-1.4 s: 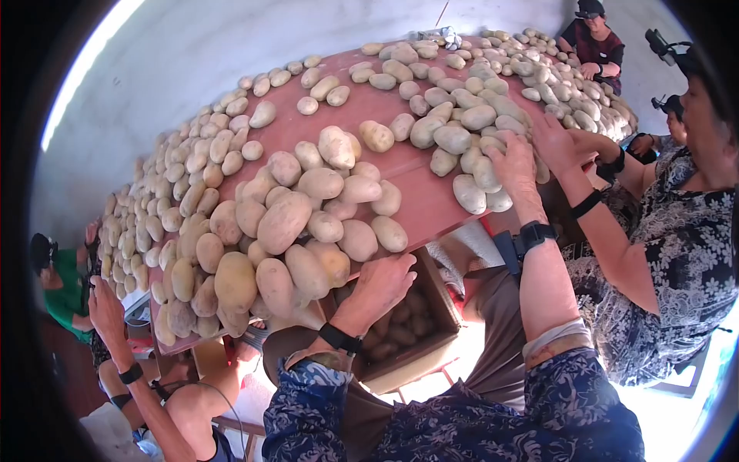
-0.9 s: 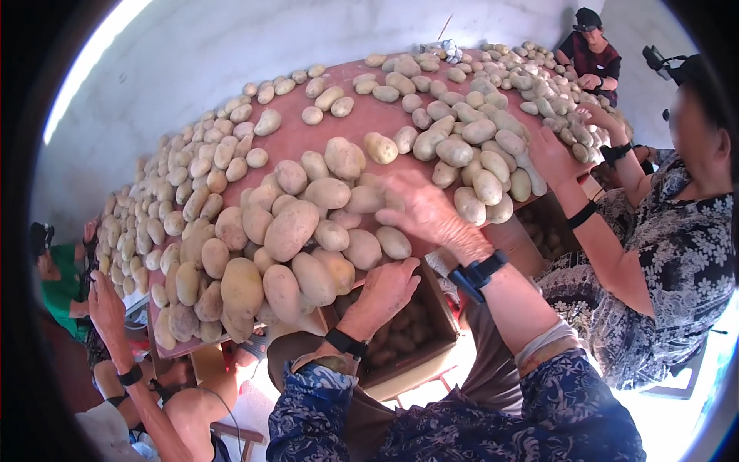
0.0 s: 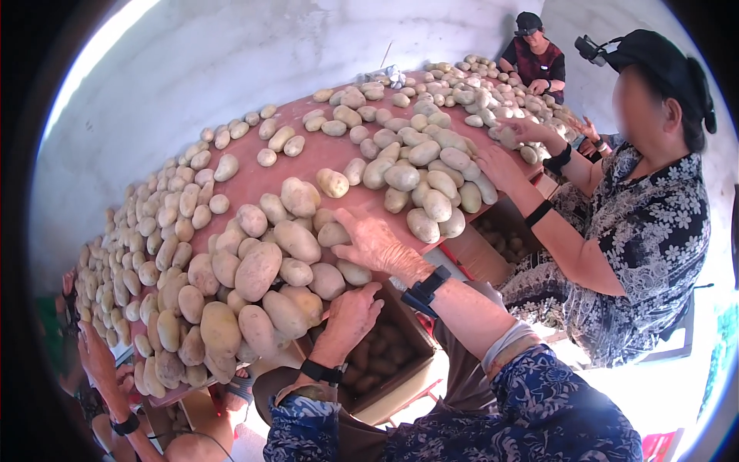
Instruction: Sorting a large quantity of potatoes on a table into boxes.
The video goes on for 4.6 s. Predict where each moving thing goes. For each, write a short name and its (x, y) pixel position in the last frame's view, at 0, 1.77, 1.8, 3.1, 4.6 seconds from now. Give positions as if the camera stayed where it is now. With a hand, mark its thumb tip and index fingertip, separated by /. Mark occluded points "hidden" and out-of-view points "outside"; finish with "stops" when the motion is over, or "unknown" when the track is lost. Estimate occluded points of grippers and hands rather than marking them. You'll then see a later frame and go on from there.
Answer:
small tan oval potato: (348, 239) (348, 239) (348, 239) (381, 150) hidden
right hand: (342, 251)/(339, 216) (369, 201)/(366, 192) (365, 210)/(362, 202) (381, 167)/(379, 143) (334, 194)/(327, 182)

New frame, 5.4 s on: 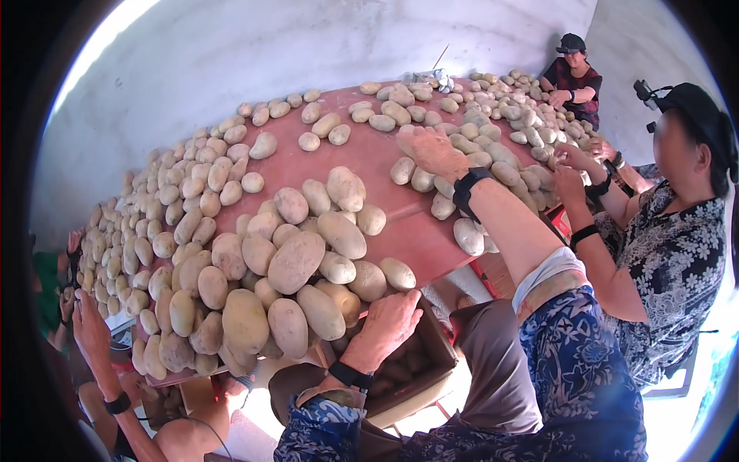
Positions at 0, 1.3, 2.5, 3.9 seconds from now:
yellowish blemished potato: (409, 137) (425, 149) stops
small beige potato: (371, 219) (368, 218) (393, 205) (446, 186)
right hand: (415, 148)/(407, 143) (368, 230)/(373, 204) (399, 230)/(389, 197) (448, 198)/(443, 184)

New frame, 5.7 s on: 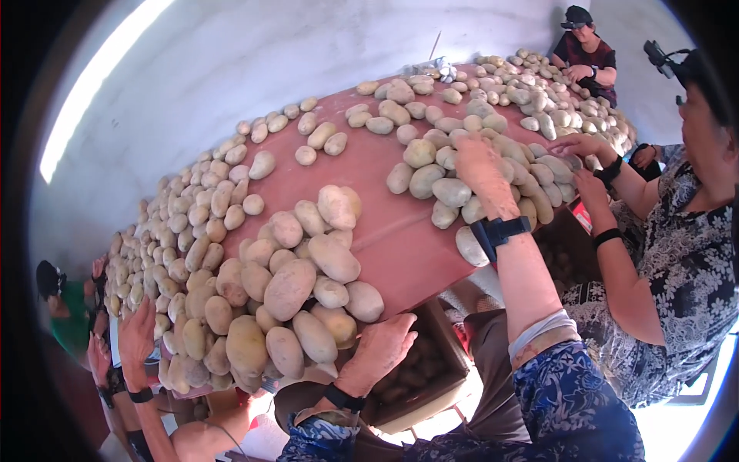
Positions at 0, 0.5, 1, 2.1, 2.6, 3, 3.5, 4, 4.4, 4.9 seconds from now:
golden oval potato: (351, 203) (351, 203) (351, 203) (351, 203) (351, 203) (351, 203) (345, 208) (345, 200) (373, 190) (374, 193)
plump rough beige potato: (336, 207) (336, 207) (333, 205) (485, 130) (498, 134) (472, 144) hidden hidden hidden hidden
left hand: (416, 334)/(412, 319) (422, 337)/(416, 325) (419, 341)/(416, 326) (422, 356)/(421, 339) (418, 354)/(419, 338) (420, 352)/(418, 335) (419, 346)/(412, 336) (413, 344)/(410, 328) stops
right hand: (463, 155)/(461, 143) (360, 195)/(355, 162) (334, 225)/(331, 186) (484, 143)/(495, 117) (490, 154)/(494, 134) (472, 148)/(477, 131) (364, 215)/(350, 189) (356, 221)/(335, 205) (375, 202)/(365, 192) (373, 201)/(364, 190)

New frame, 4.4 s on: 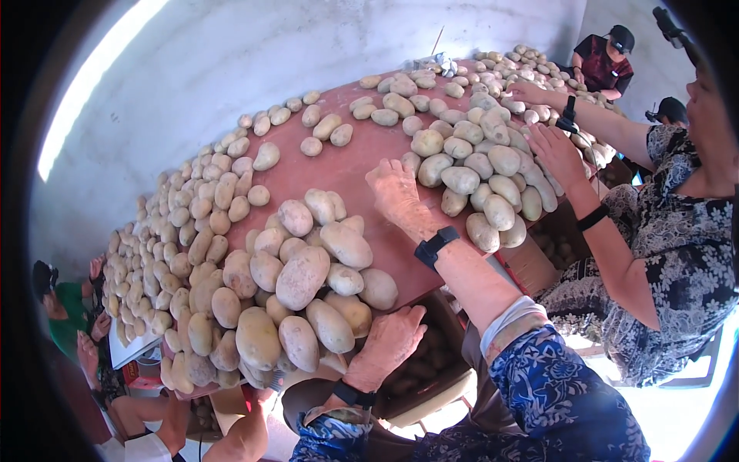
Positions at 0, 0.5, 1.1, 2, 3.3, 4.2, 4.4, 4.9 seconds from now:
small pale oval potato: (345, 280) (345, 280) (345, 280) (345, 280) (345, 280) (339, 276) (338, 275) (407, 239)
long tan potato: (346, 245) (346, 245) (342, 244) (415, 187) (422, 199) stops
left hand: (423, 329)/(420, 313) (425, 330)/(421, 314) (427, 318)/(422, 306) (424, 312)/(424, 295) (427, 328)/(425, 315) (422, 347)/(422, 334) stops
right hand: (382, 191)/(372, 180) (381, 189)/(372, 178) (342, 262)/(336, 220) (423, 206)/(419, 167) (377, 276)/(361, 251) (340, 297)/(345, 263) (336, 294)/(342, 263) (408, 250)/(402, 224)

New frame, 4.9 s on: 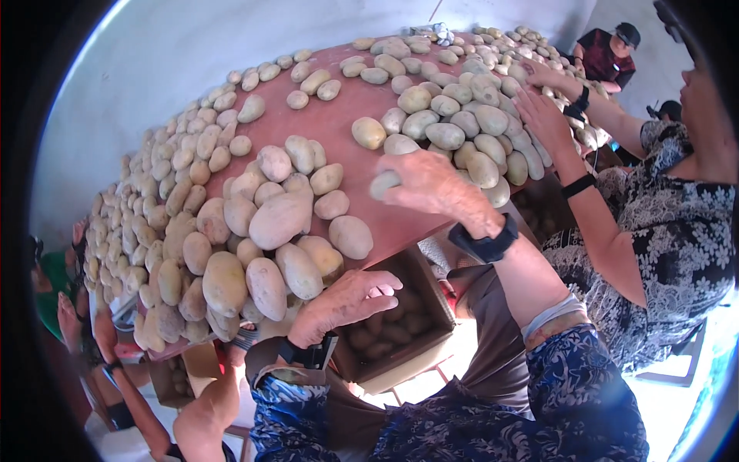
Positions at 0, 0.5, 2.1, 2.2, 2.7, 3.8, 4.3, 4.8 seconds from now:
large pinkish oblong potato: (281, 219) (281, 219) (287, 203) (288, 198) (397, 168) (401, 203) (406, 204) (413, 206)
small pale oval potato: (387, 185) (428, 187) (437, 189) stops
left hand: (397, 302)/(397, 285) (393, 281)/(380, 238) (389, 285)/(384, 254) (388, 285)/(382, 255) (391, 283)/(379, 237) (387, 289)/(388, 250) stops
right hand: (387, 197)/(383, 172) (434, 196)/(425, 176) (301, 228)/(280, 185) (301, 226)/(283, 179) (389, 193)/(390, 148) (384, 220)/(388, 188) (392, 220)/(395, 190) (399, 187)/(399, 164)

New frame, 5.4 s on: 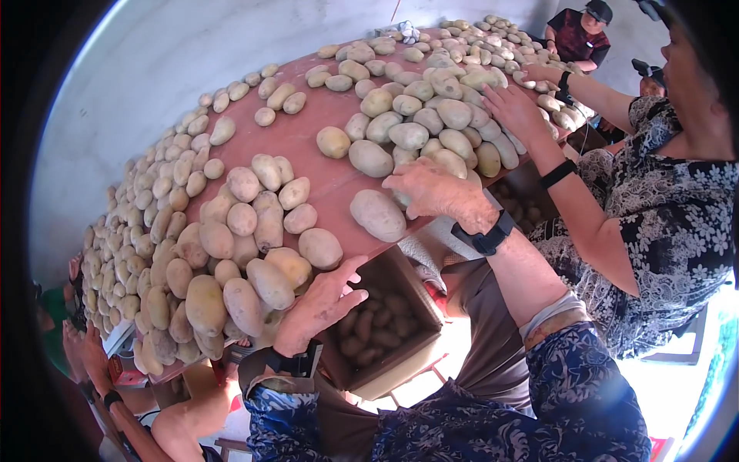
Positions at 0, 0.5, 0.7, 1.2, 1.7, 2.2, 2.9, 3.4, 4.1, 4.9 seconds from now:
large pinkish oblong potato: (378, 215) (378, 215) (378, 215) (380, 217) (382, 218) (401, 197) stops
small pale oval potato: (406, 194) (404, 176) (390, 167) (335, 250) (336, 253) (342, 256) (331, 238) (367, 185) (408, 163) (396, 182)
left hand: (366, 295)/(364, 256) (367, 294)/(365, 255) (366, 288)/(361, 253) (343, 253)/(347, 238) (346, 259)/(342, 241) (351, 261)/(348, 244) (328, 244)/(333, 219) (343, 266)/(335, 227) (353, 282)/(360, 260) (375, 294)/(378, 275)
right hand: (419, 209)/(394, 188) (409, 191)/(390, 166) (393, 189)/(379, 154) (347, 257)/(319, 215) (375, 229)/(363, 208) (389, 205)/(380, 193) (329, 252)/(315, 207) (371, 211)/(354, 174) (414, 182)/(411, 164) (427, 204)/(419, 168)

